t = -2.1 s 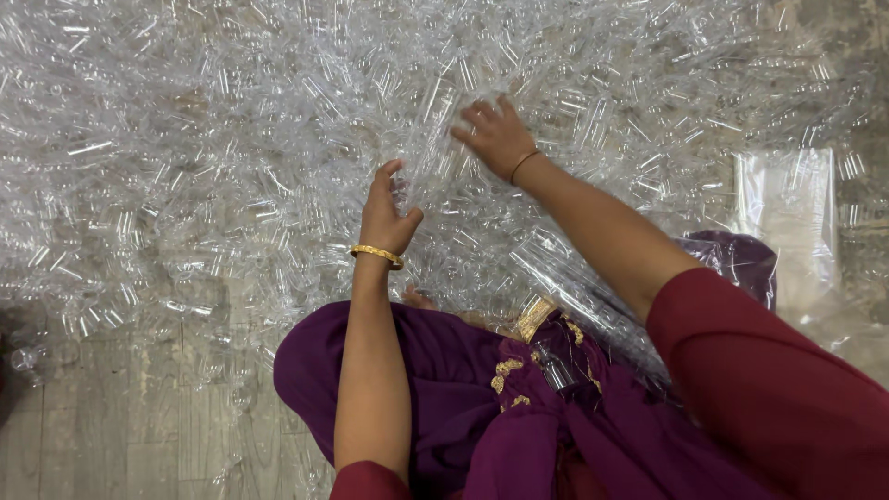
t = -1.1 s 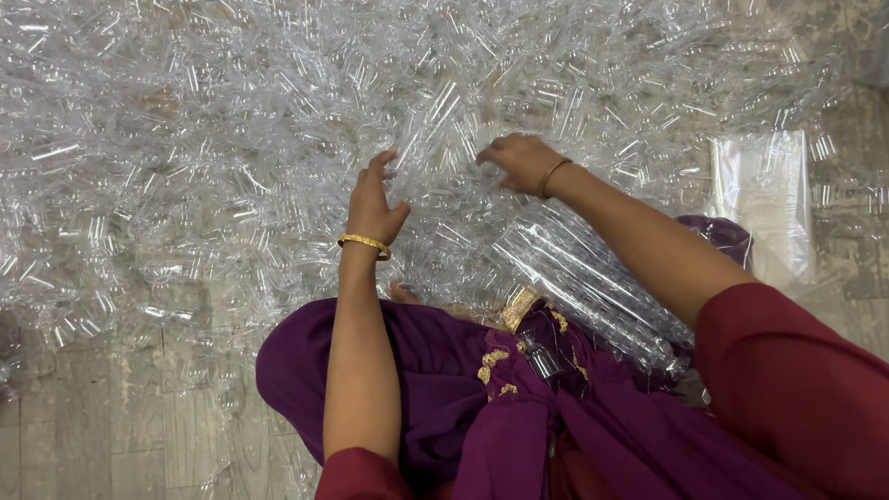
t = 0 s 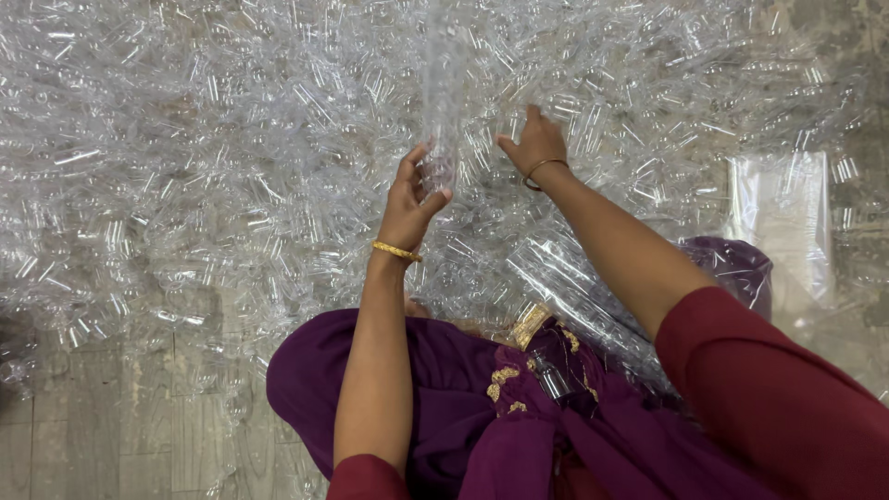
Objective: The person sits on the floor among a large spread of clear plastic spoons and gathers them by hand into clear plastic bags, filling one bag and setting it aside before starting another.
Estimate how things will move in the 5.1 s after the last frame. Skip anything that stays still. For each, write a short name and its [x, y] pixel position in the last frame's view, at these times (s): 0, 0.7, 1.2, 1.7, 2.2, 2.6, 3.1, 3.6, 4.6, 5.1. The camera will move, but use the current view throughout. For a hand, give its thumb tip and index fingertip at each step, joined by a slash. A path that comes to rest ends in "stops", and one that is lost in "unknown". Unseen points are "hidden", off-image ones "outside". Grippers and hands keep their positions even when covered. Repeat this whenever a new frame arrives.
stack of clear plastic pieces: [442, 111] [457, 102] [473, 97] [494, 104] [510, 117] [530, 102] [860, 219] outside [627, 214] [627, 214]
clear plastic bag of stacked pieces: [611, 306] [611, 306] [611, 306] [611, 306] [611, 306] [611, 306] [611, 306] [635, 305] [650, 298] [644, 302]
left hand: [449, 196]/[426, 145] [472, 208]/[439, 139] [471, 214]/[454, 151] [474, 224]/[462, 160] [478, 232]/[473, 171] [550, 227]/[528, 147] [805, 286]/[814, 251] [827, 337]/[830, 330] [562, 174]/[575, 156] [454, 192]/[453, 145]
right hand: [495, 135]/[526, 97] [489, 203]/[489, 171] [492, 230]/[479, 185] [509, 188]/[524, 117] [551, 143]/[579, 81] [572, 218]/[582, 145] [855, 307]/outside outside outside [686, 237]/[667, 206]

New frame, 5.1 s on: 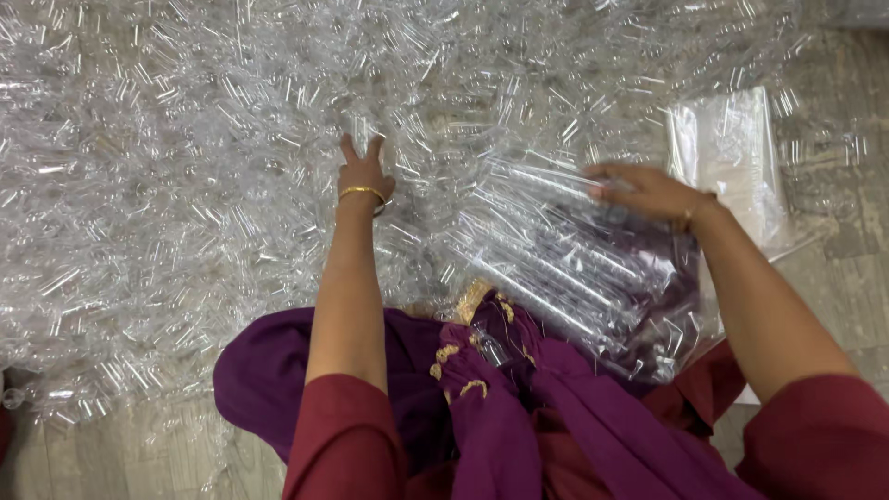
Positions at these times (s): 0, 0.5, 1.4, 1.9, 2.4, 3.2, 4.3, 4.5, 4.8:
stack of clear plastic pieces: hidden [375, 162] [416, 182] [481, 190] [518, 210] [502, 173] [467, 151] [469, 144] [457, 141]
left hand: [387, 182]/[379, 137] [388, 181]/[361, 149] [381, 191]/[392, 169] [455, 198]/[465, 182] [515, 270]/[523, 224] [487, 217]/[482, 174] [438, 198]/[437, 152] [432, 203]/[430, 155] [422, 197]/[416, 152]
right hand: [590, 194]/[582, 166] [599, 91]/[624, 73] [495, 164]/[480, 118] [516, 193]/[494, 139] [519, 223]/[502, 178] [598, 128]/[595, 101] [546, 131]/[535, 87] [536, 107]/[508, 86] [512, 154]/[506, 114]

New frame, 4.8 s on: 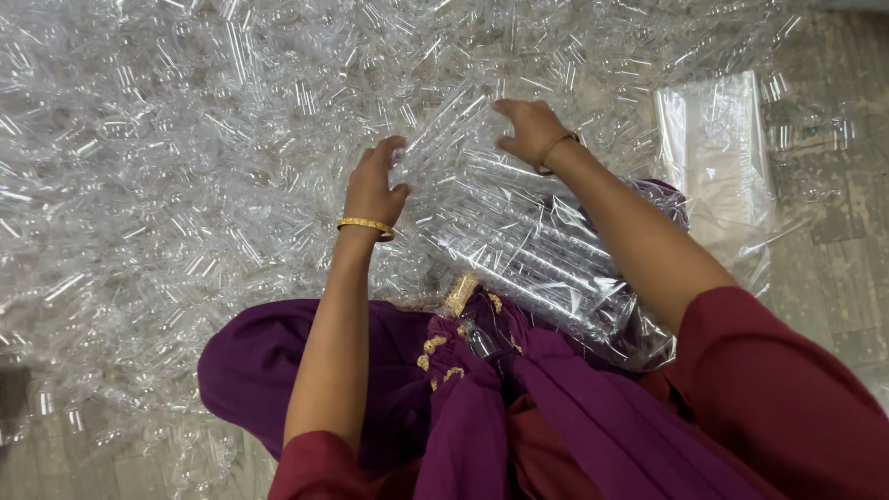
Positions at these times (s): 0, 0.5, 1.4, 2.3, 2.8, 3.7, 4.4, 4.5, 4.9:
stack of clear plastic pieces: [442, 131] [450, 119] [480, 113] [488, 115] [503, 82] [539, 105] [573, 108] [635, 104] outside
left hand: [408, 188]/[400, 142] [416, 188]/[408, 141] [430, 196]/[423, 147] [422, 204]/[419, 153] [461, 186]/[448, 138] [472, 204]/[462, 158] [538, 200]/[536, 128] [606, 197]/[610, 124] [778, 330]/[815, 293]
right hand: [498, 143]/[492, 102] [517, 48]/[496, 56] [566, 67]/[561, 39] [573, 60]/[561, 57] [480, 218]/[475, 167] [516, 200]/[552, 125] [606, 182]/[645, 100] [608, 210]/[627, 152] [856, 305]/outside

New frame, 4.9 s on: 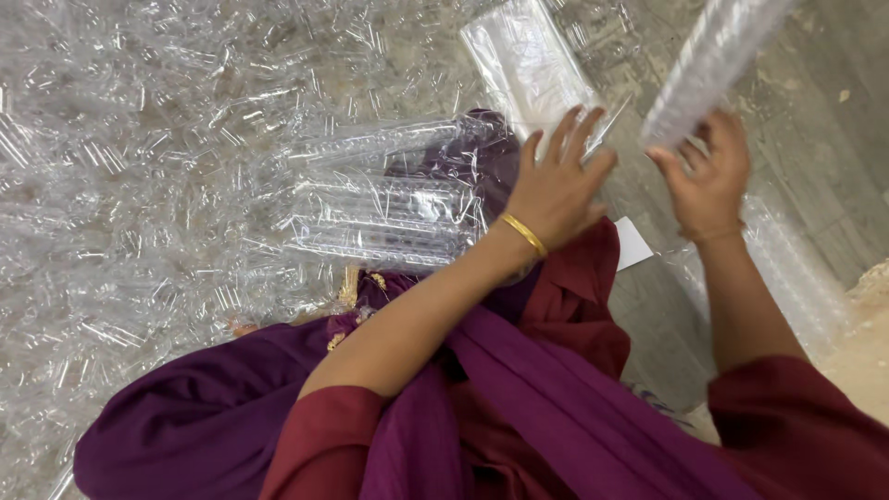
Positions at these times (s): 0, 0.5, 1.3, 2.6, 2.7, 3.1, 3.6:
stack of clear plastic pieces: [711, 62] [726, 159] [535, 148] hidden hidden hidden hidden
clear plastic bag of stacked pieces: [403, 194] [403, 194] [431, 192] [530, 206] [558, 400] [492, 261] [613, 188]
left hand: [596, 201]/[603, 156] [585, 163]/[595, 142] [644, 191]/[650, 175] [47, 324]/[121, 298] outside [402, 235]/[408, 243] [542, 209]/[546, 161]
right hand: [648, 154]/[692, 111] [698, 214]/[732, 195] [643, 219]/[671, 198] unknown

